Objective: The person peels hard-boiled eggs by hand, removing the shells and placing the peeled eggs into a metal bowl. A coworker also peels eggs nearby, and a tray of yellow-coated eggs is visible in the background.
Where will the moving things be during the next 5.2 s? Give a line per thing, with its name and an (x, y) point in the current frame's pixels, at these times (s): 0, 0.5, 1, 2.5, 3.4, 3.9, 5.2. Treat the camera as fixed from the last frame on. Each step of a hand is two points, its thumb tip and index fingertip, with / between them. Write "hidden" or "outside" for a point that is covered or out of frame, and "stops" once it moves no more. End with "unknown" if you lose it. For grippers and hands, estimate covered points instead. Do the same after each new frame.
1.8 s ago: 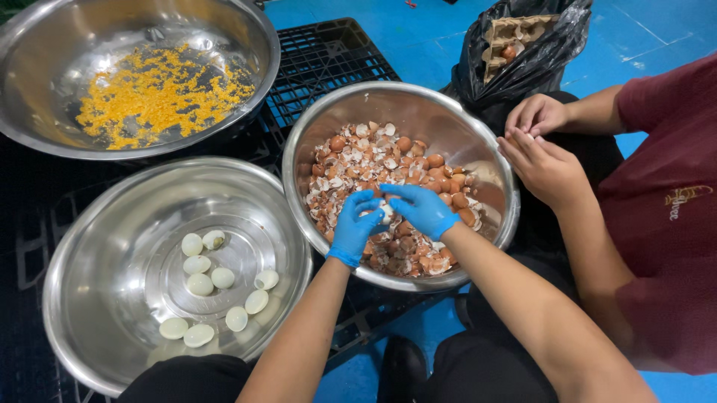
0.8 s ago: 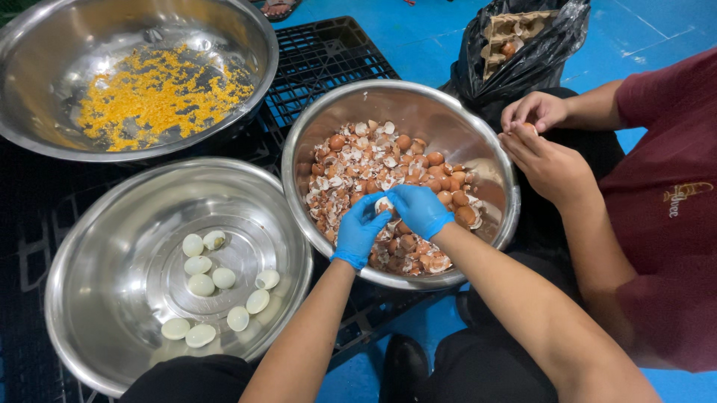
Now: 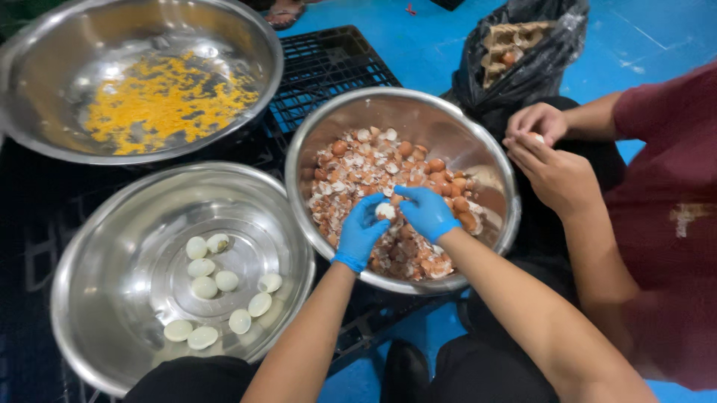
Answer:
left hand: (388, 223)/(381, 196) (403, 217)/(393, 196) (401, 220)/(392, 199) (396, 216)/(393, 202) (391, 214)/(382, 197) (384, 207)/(384, 203) (376, 211)/(373, 197)
right hand: (401, 203)/(395, 188) (397, 197)/(394, 192) (396, 197)/(396, 194) (397, 202)/(392, 201) (387, 203)/(380, 199) (387, 208)/(383, 201) (394, 206)/(384, 194)

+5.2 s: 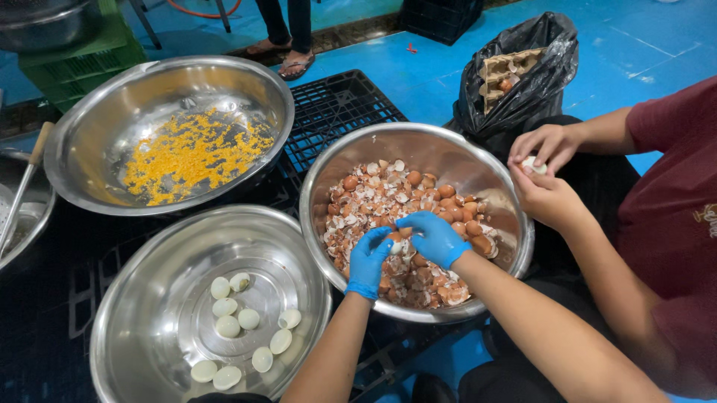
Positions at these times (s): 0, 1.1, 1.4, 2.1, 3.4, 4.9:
right hand: (408, 235)/(397, 223) (397, 246)/(389, 231) (400, 240)/(388, 225) (399, 240)/(389, 221) (394, 235)/(391, 223) (391, 245)/(381, 232)

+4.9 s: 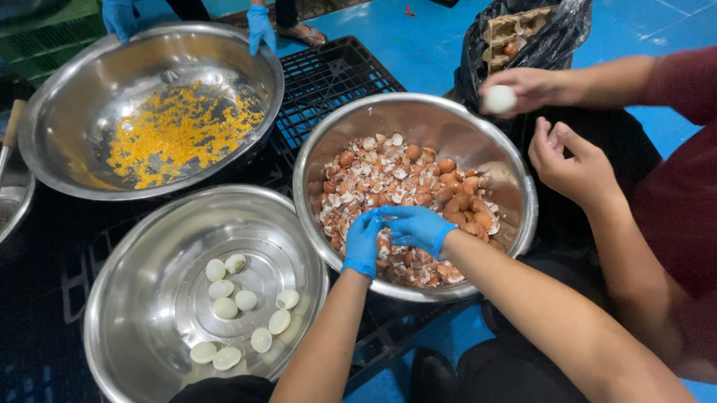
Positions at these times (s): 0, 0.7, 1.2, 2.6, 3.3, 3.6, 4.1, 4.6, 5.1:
left hand: (378, 215)/(381, 209) (379, 216)/(396, 214) (382, 218)/(389, 206) (381, 218)/(381, 202) (383, 217)/(387, 203) (387, 218)/(388, 203) stops
right hand: (389, 223)/(379, 210) (395, 237)/(386, 204) (401, 227)/(392, 206) (400, 219)/(387, 203) (398, 212)/(391, 201) (392, 215)/(386, 203) (399, 214)/(389, 204) (407, 204)/(400, 196) (394, 221)/(388, 206)

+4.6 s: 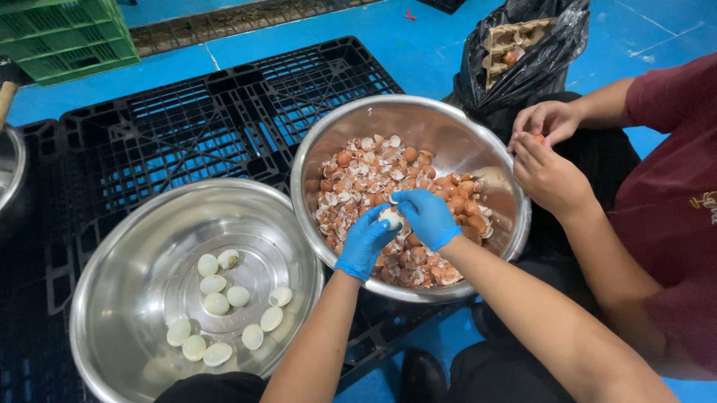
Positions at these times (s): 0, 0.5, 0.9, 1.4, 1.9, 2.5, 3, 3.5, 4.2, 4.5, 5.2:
right hand: (403, 205)/(396, 197) (389, 222)/(384, 207) (388, 228)/(383, 205) (394, 217)/(383, 206) (394, 227)/(389, 216) (396, 227)/(397, 217) (395, 225)/(385, 206) (395, 220)/(387, 208) (398, 223)/(394, 205) (396, 230)/(391, 207) (395, 232)/(394, 207)

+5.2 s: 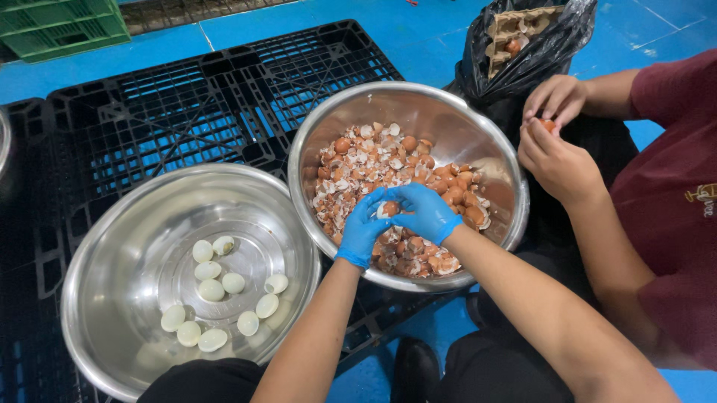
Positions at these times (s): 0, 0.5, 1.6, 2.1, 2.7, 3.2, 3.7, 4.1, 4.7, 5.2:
partly peeled hard-boiled egg: (388, 209) (387, 212) (389, 208) (389, 207) (391, 206) (375, 201) (393, 203) (396, 200) (392, 207) (384, 203)
left hand: (388, 222)/(382, 189) (387, 225)/(381, 189) (393, 218)/(386, 196) (393, 215)/(387, 197) (394, 215)/(390, 195) (371, 203)/(373, 189) (387, 207)/(389, 193) (395, 207)/(390, 193) (395, 213)/(390, 199) (377, 200)/(385, 201)
right hand: (392, 221)/(391, 196) (392, 226)/(388, 199) (394, 211)/(387, 195) (399, 205)/(387, 199) (402, 198)/(396, 193) (407, 198)/(408, 196) (392, 213)/(392, 192) (402, 205)/(398, 187) (403, 202)/(394, 191) (392, 213)/(384, 189)

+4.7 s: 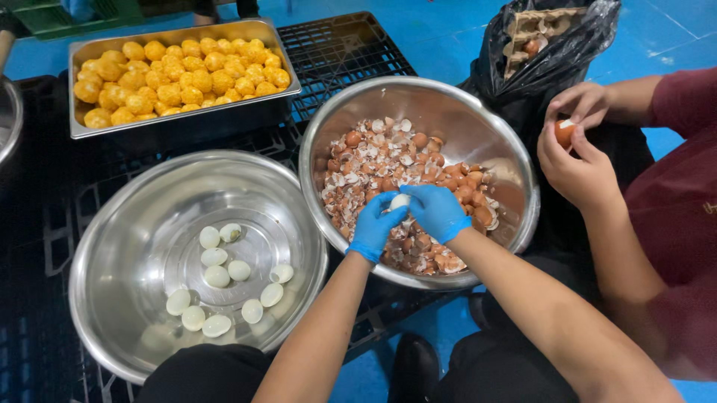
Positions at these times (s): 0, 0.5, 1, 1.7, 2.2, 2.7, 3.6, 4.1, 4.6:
left hand: (402, 210)/(398, 195) (385, 196)/(393, 197) (392, 201)/(396, 193) (399, 205)/(397, 190) (403, 207)/(401, 191) (408, 211)/(405, 191) (403, 216)/(404, 196) (389, 200)/(397, 194) (378, 197)/(384, 187)
right hand: (411, 199)/(402, 187) (400, 210)/(394, 185) (401, 217)/(403, 195) (404, 207)/(401, 190) (412, 204)/(401, 189) (408, 212)/(409, 198) (407, 219)/(416, 208) (404, 213)/(409, 204) (418, 205)/(418, 192)

